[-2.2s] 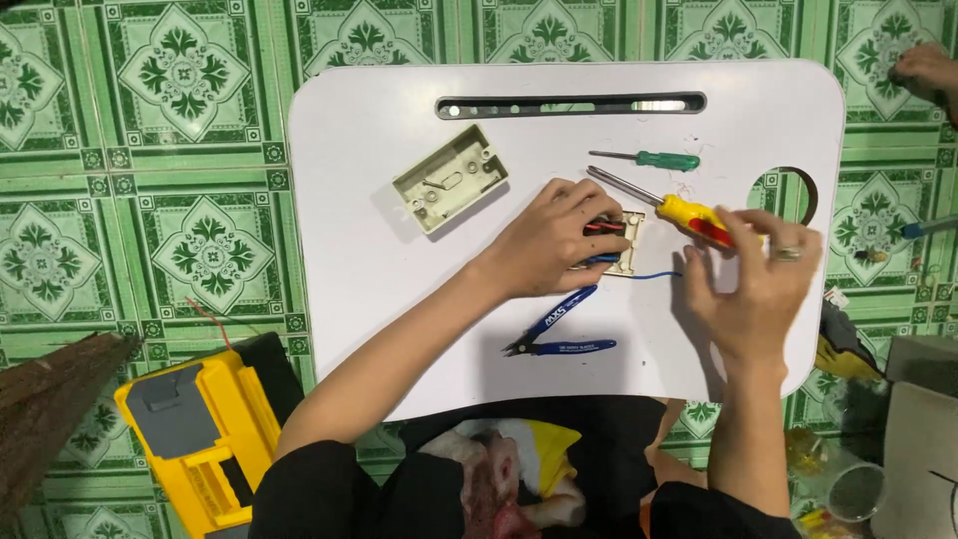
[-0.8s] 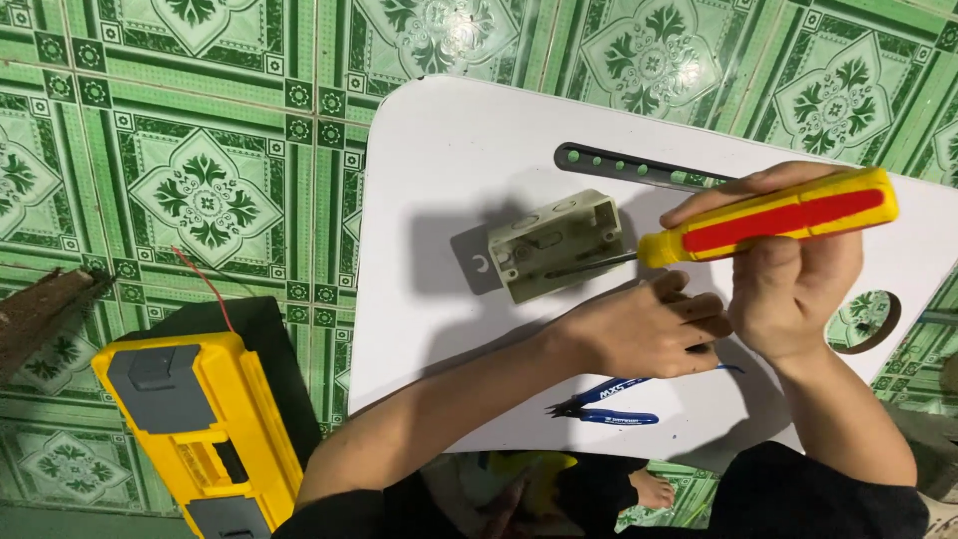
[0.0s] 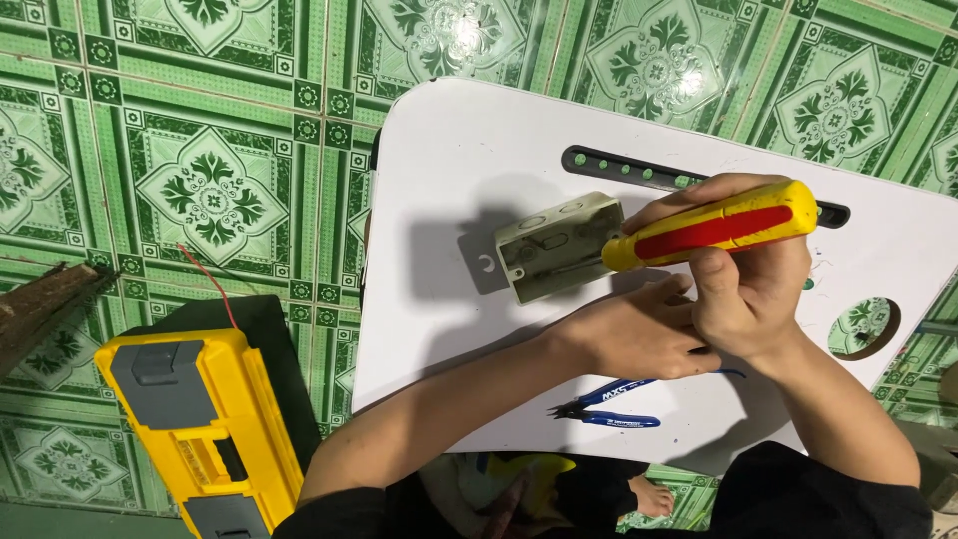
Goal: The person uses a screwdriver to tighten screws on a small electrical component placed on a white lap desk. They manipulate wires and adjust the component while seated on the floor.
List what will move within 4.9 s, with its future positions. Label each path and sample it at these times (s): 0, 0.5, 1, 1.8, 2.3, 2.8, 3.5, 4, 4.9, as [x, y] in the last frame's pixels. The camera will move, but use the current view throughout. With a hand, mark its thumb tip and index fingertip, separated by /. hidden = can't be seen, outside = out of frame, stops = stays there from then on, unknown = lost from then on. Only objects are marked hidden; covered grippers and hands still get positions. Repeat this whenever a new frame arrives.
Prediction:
yellow and red screwdriver: [681, 237] [855, 313] [938, 453] [895, 426] [906, 471] [890, 508] [850, 497] [824, 468] [843, 433]
left hand: [685, 325]/[690, 346] [694, 341]/[710, 338] [724, 407]/[739, 369] [730, 389]/[733, 365] [721, 373]/[730, 365] [712, 366]/[724, 360] [719, 374]/[707, 351] [731, 398]/[719, 364] [701, 368]/[715, 357]
right hand: [705, 251]/[695, 196] outside/[914, 270] outside outside/[954, 414] outside outside/[956, 498] [789, 487]/[918, 494] [757, 412]/[785, 400] [772, 397]/[791, 375]

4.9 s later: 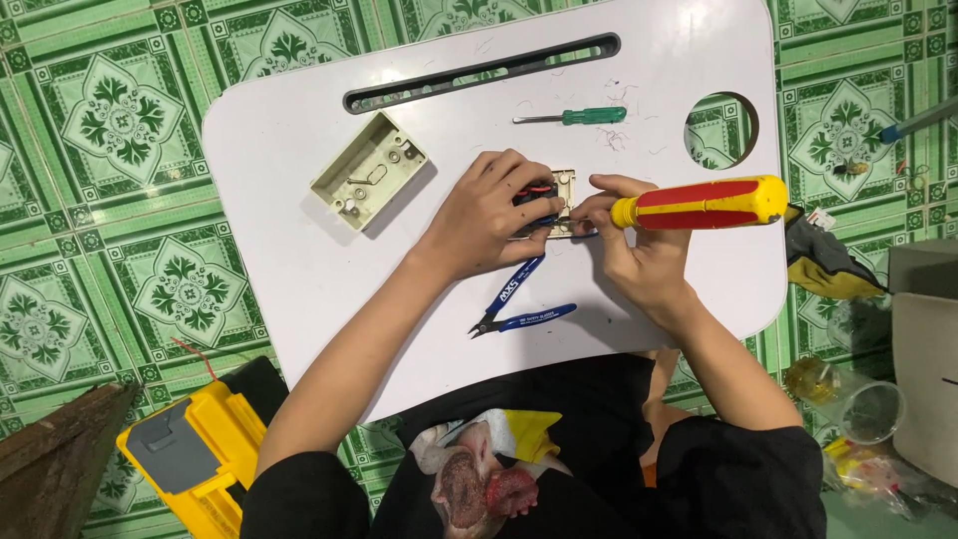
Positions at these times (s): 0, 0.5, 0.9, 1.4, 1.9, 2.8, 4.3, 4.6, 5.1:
yellow and red screwdriver: [666, 208] [639, 218] [591, 191] [616, 188] [617, 216] [601, 206] [611, 196] [599, 203] [614, 212]
right hand: [593, 210]/[593, 180] [579, 230]/[570, 184] [571, 214]/[572, 207] [577, 208]/[584, 213] [575, 221]/[571, 210] [568, 208]/[574, 220] [569, 207]/[576, 218] [565, 216]/[567, 220] [570, 220]/[566, 216]

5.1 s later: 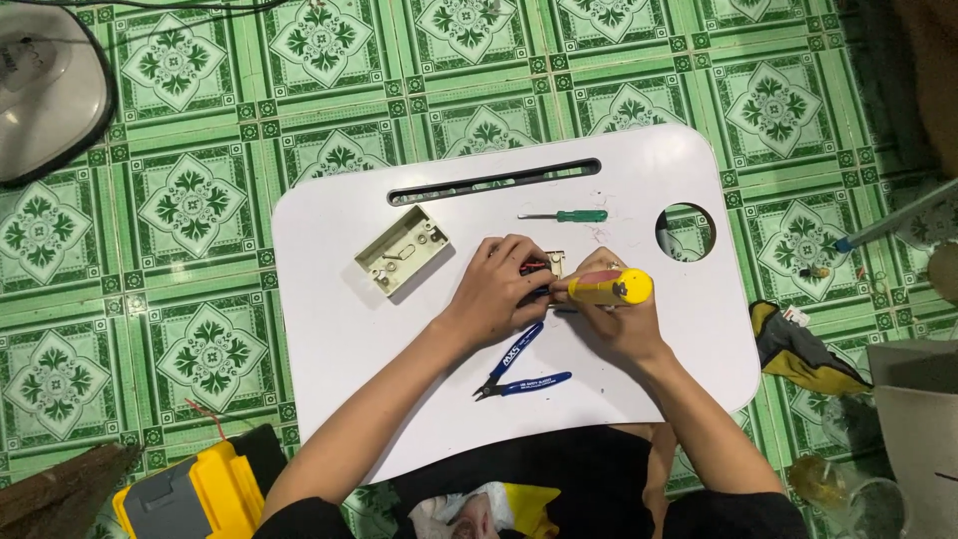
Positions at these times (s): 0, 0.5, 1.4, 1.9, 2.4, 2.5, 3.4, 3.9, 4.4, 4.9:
yellow and red screwdriver: [597, 287] [606, 285] [595, 278] [596, 269] [594, 272] [602, 269] [596, 283] [583, 294] [585, 291] [601, 283]
right hand: [562, 294]/[559, 289] [568, 293]/[562, 277] [564, 290]/[566, 278] [568, 284]/[564, 277] [567, 286]/[564, 278] [566, 287]/[566, 279] [560, 289]/[569, 287] [566, 304]/[653, 267] [591, 307]/[627, 284] [602, 301]/[620, 293]

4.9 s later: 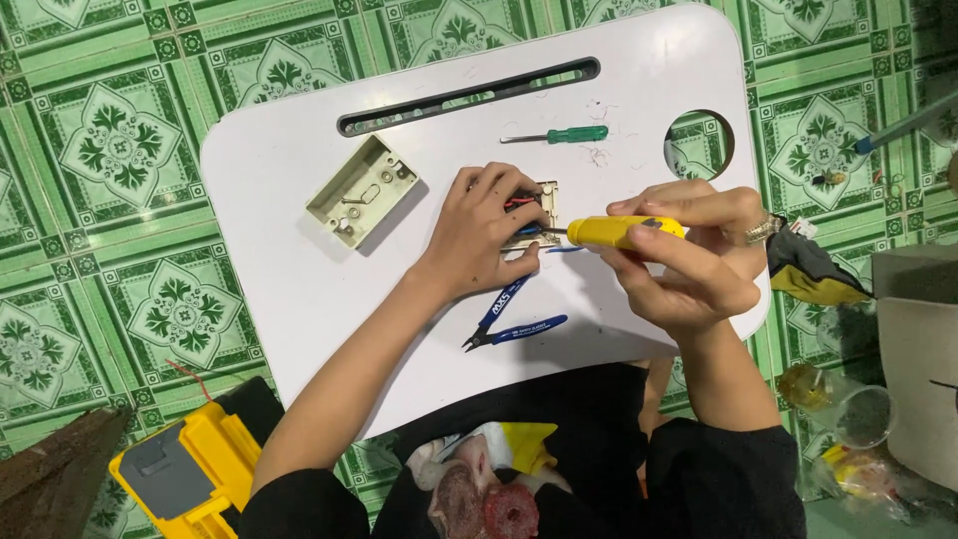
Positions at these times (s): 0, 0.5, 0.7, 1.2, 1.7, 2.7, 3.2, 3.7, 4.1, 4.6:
yellow and red screwdriver: [608, 232] [630, 221] [615, 230] [603, 306] hidden [674, 257] [621, 203] [593, 200] stops
small green screwdriver: [557, 136] [557, 136] [557, 136] [557, 136] [557, 136] [557, 136] [557, 136] [558, 139] [580, 135] [639, 109]
cream socket plate with red and blue wires: [521, 216] [521, 214] [521, 215] [521, 216] [520, 217] [522, 215] [523, 221] [520, 225] [522, 222] [527, 194]
left hand: [534, 245]/[535, 226] [533, 244]/[536, 226] [535, 244]/[541, 222] [536, 246]/[540, 223] [546, 237]/[539, 225] [547, 231]/[550, 221] [539, 243]/[548, 190] [507, 246]/[542, 188] [501, 240]/[534, 176] [504, 215]/[520, 166]
right hand: [607, 249]/[630, 239] [592, 252]/[612, 248] [615, 272]/[596, 236] [610, 271]/[619, 235] [592, 257]/[626, 226] [707, 284]/[695, 239] [639, 224]/[626, 187] [574, 150]/[561, 128] [588, 142]/[576, 125] [643, 118]/[636, 104]

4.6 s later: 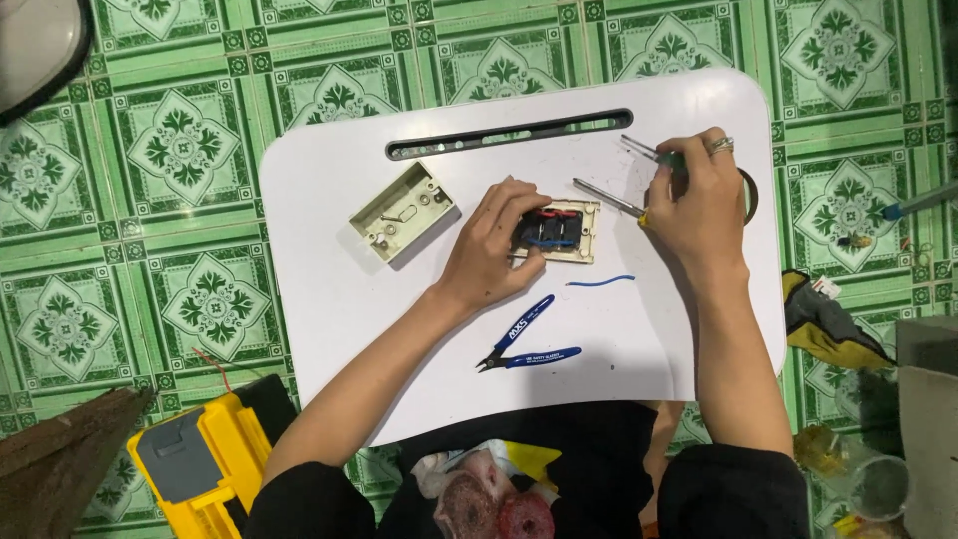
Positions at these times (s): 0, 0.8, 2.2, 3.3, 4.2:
small green screwdriver: [666, 160] [623, 196] [638, 218] [610, 258] [599, 252]
cream socket plate with red and blue wires: [552, 229] [558, 222] [561, 216] [561, 208] [560, 204]
left hand: [529, 246]/[549, 202] [527, 237]/[553, 196] [548, 234]/[546, 234] [548, 227]/[559, 221] [542, 215]/[553, 218]
right hand: [669, 168]/[664, 155] [616, 199]/[620, 200] [616, 223]/[620, 220] [604, 261]/[599, 253] [597, 259]/[591, 255]

